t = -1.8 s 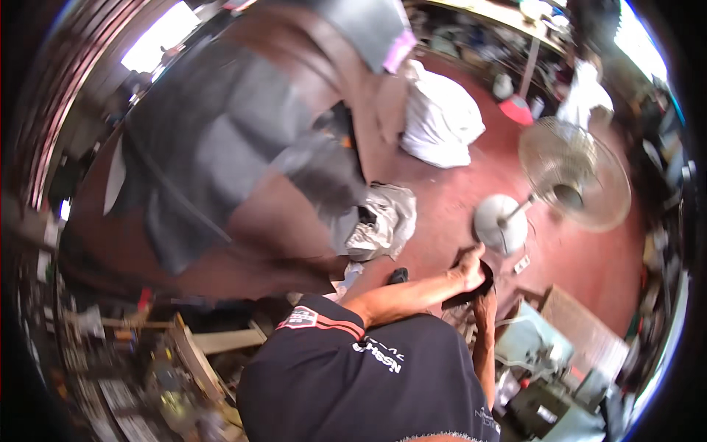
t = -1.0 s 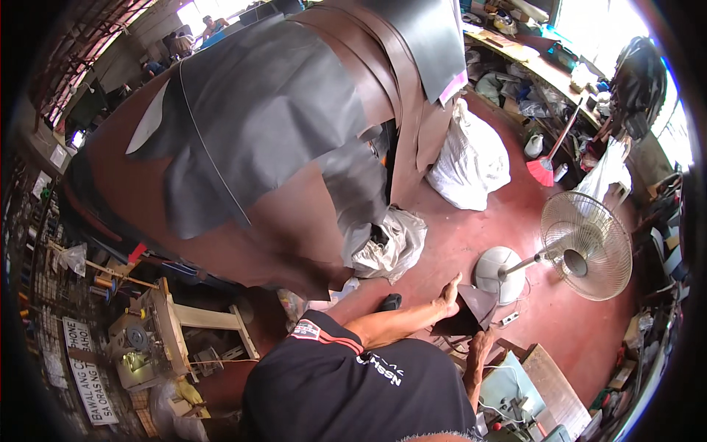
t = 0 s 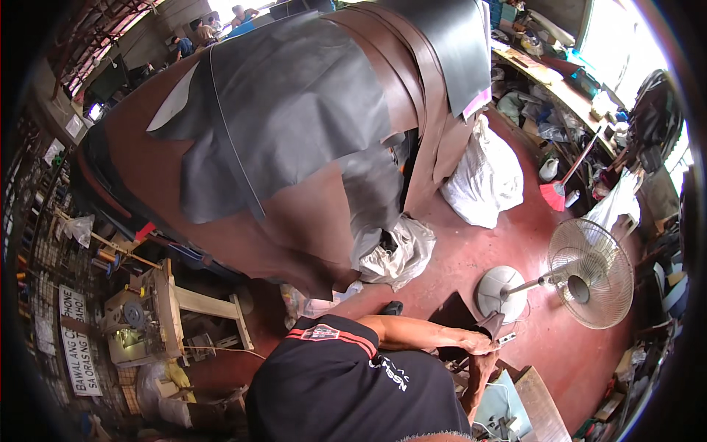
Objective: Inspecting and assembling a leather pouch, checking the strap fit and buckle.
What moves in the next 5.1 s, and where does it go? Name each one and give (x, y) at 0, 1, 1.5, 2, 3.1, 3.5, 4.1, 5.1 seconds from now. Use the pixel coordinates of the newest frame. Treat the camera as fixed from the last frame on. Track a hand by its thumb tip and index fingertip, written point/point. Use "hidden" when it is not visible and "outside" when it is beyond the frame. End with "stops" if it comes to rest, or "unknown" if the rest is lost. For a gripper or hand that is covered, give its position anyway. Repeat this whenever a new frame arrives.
brown leather pouch: (477, 327) (486, 324) (485, 330) (489, 331) (484, 335) (484, 332) (477, 296) (492, 309)
brown leather strap with buckle: hidden hidden hidden hidden hidden hidden (485, 363) (442, 350)
left hand: (495, 331)/(493, 330) (474, 334)/(484, 327) (489, 303)/(501, 324) (490, 307)/(501, 326) (483, 319)/(490, 326) (485, 309)/(495, 324) (470, 280)/(482, 289) (481, 287)/(494, 295)
right hand: (473, 343)/(484, 340) (477, 356)/(478, 357) (469, 359)/(481, 352) (466, 362)/(480, 354) (464, 364)/(477, 354) (461, 359)/(477, 351) (495, 364)/(505, 354) (457, 339)/(482, 337)

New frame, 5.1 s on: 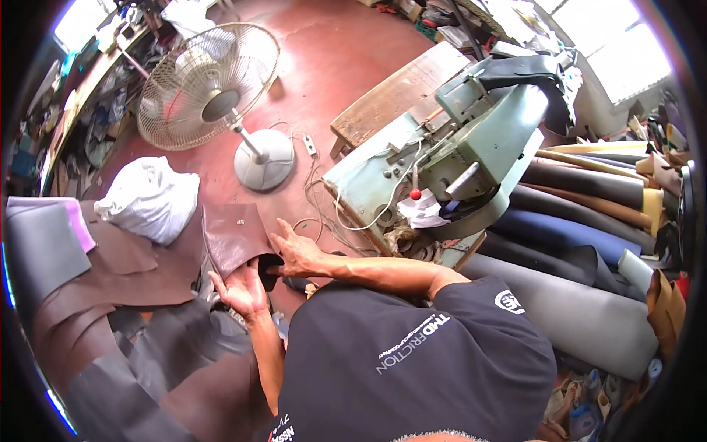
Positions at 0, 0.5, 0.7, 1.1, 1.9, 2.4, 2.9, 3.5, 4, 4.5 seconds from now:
brown leather pouch: (235, 239) (247, 230) (259, 237) (242, 229) (237, 245) (259, 237) (263, 243) (274, 240) (278, 250) (275, 245)
brown leather strap with buckle: (294, 283) (313, 233) (327, 237) (330, 248) hidden hidden hidden hidden hidden hidden
left hand: (207, 273)/(219, 242) (250, 260)/(239, 246) (254, 236)/(247, 218) (237, 229)/(233, 212) (217, 236)/(217, 216) (254, 224)/(256, 202) (261, 233)/(262, 212) (254, 247)/(267, 233) (263, 254)/(267, 251) (261, 255)/(266, 249)
right hand: (278, 270)/(274, 234) (284, 253)/(275, 231) (289, 257)/(282, 239) (290, 253)/(279, 228) (303, 255)/(281, 231) (300, 254)/(283, 228) (309, 251)/(294, 226) (303, 251)/(291, 230) (305, 260)/(277, 242) (308, 259)/(283, 244)

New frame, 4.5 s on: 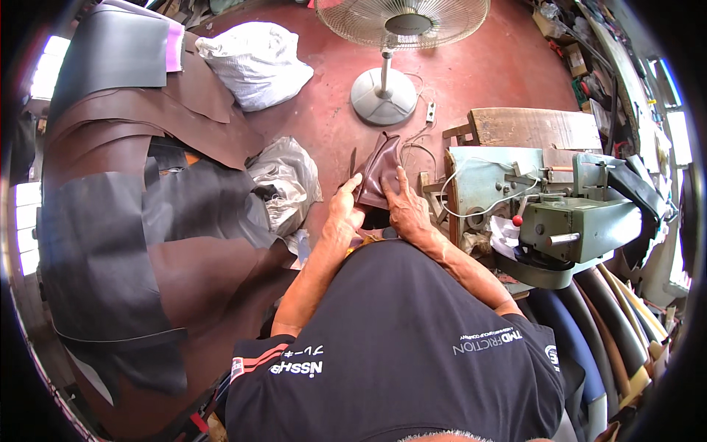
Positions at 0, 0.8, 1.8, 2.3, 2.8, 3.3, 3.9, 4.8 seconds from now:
brown leather pouch: (378, 175) (348, 174) (343, 162) (326, 118) (312, 101) (301, 97) (319, 113) (341, 132)
brown leather strap with buckle: hidden (404, 181) (390, 177) (372, 165) (339, 151) (345, 158) (354, 148) (366, 182)
left hand: (359, 174)/(366, 172) (332, 172)/(347, 180) (338, 162)/(375, 169) (320, 125)/(350, 125) (301, 109)/(321, 109) (294, 110)/(320, 110) (315, 128)/(346, 141) (333, 148)/(359, 159)
right hand: (396, 207)/(385, 179) (416, 176)/(421, 153) (392, 176)/(399, 147) (389, 188)/(388, 166) (358, 189)/(354, 169) (375, 194)/(374, 186) (369, 126)/(359, 140) (392, 118)/(384, 126)

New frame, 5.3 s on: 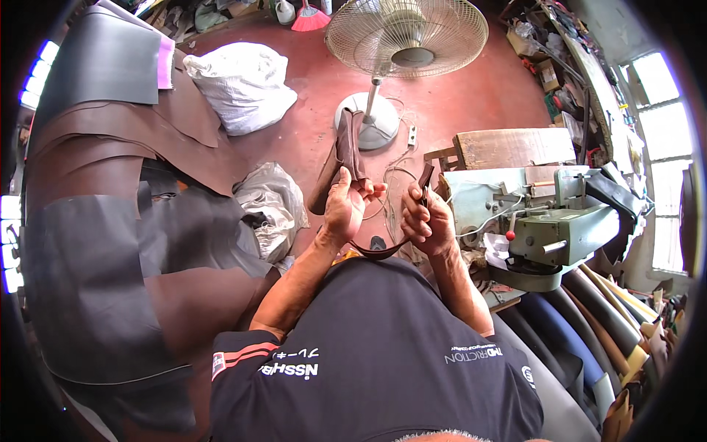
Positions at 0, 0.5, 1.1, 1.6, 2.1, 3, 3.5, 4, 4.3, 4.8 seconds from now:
brown leather pouch: (346, 152) (351, 155) (379, 182) (382, 174) (384, 180) (381, 184) (384, 182) (396, 181) (394, 187) (394, 192)
brown leather strap with buckle: (384, 251) (388, 214) (393, 220) (398, 222) (401, 225) (398, 228) (393, 226) (388, 223) (386, 225) (383, 226)
left hand: (340, 167)/(366, 184) (344, 169)/(374, 176) (367, 188)/(384, 197) (380, 197)/(388, 211) (384, 203)/(397, 213) (383, 213)/(400, 215) (381, 210)/(401, 212) (383, 201)/(392, 205) (381, 201)/(388, 202) (378, 204)/(383, 208)
right hand: (431, 185)/(418, 195) (392, 195)/(383, 207) (397, 196)/(386, 203) (403, 201)/(399, 207) (408, 204)/(403, 208) (405, 206)/(404, 212) (402, 206)/(401, 215) (397, 206)/(392, 217) (403, 221)/(389, 226) (399, 214)/(387, 225)

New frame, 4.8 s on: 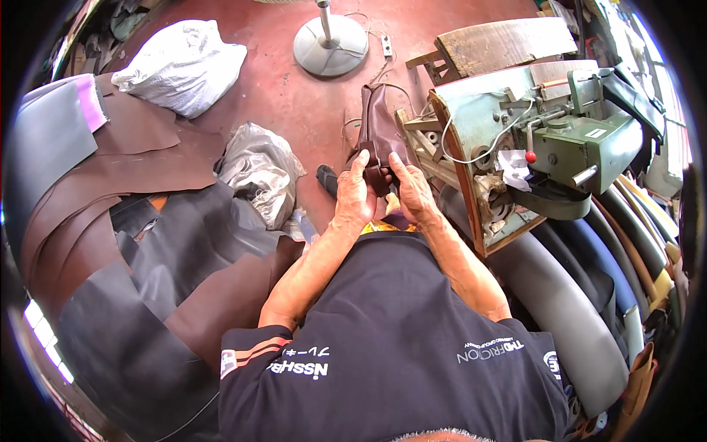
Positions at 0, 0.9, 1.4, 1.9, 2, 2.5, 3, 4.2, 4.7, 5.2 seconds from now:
brown leather pouch: (378, 133) (381, 154) (352, 177) (362, 188) (364, 188) (368, 191) (360, 185) (351, 182) (346, 178) (336, 178)
brown leather strap with buckle: (377, 177) (380, 201) (363, 204) (362, 211) (364, 211) (369, 212) (367, 204) (365, 202) (360, 203) (347, 208)
left hand: (362, 154)/(370, 156) (374, 172)/(376, 180) (364, 199)/(370, 198) (365, 203)/(367, 206) (366, 199)/(369, 205) (371, 206)/(373, 208) (373, 204)/(374, 202) (357, 217)/(364, 202) (364, 202)/(361, 197) (348, 208)/(350, 206)
right hand: (392, 157)/(381, 173) (407, 212)/(401, 201) (400, 183)/(379, 165) (409, 192)/(386, 175) (410, 190)/(387, 174) (412, 195)/(391, 177) (401, 196)/(383, 176) (382, 205)/(375, 188) (375, 204)/(368, 189) (367, 198)/(364, 193)

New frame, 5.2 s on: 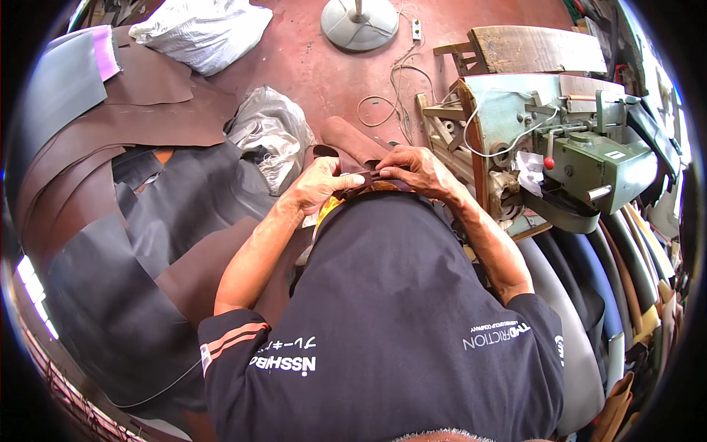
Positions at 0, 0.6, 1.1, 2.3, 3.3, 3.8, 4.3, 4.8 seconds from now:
brown leather pouch: (356, 149) (338, 145) (337, 128) (347, 120) (341, 115) stops
brown leather strap with buckle: (362, 181) (338, 176) (322, 170) (339, 161) (344, 161) (348, 161) (344, 161) (337, 156)
left hand: (364, 181)/(365, 180) (337, 170)/(342, 177) (322, 151)/(326, 157) (325, 144)/(334, 139) (333, 143)/(342, 144) (334, 142)/(344, 141) (337, 142)/(344, 138) (332, 139)/(336, 134)
right hand: (385, 174)/(381, 169) (366, 167)/(363, 157) (357, 140)/(360, 132) (349, 140)/(354, 145) (349, 147)/(352, 140) (350, 147)/(364, 137) (348, 141)/(364, 125) (344, 139)/(357, 123)

